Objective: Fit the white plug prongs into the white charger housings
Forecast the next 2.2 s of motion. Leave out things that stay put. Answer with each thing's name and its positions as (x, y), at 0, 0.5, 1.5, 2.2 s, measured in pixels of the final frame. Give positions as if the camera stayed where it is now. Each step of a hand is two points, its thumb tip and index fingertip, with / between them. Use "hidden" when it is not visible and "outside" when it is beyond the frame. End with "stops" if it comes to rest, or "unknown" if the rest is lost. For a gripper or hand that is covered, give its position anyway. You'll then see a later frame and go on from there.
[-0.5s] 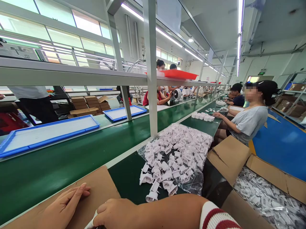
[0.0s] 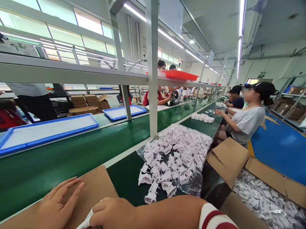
white plastic plug parts: (86, 222) outside (87, 225) (87, 225)
left hand: (80, 185)/(80, 182) (87, 191)/(84, 181) stops

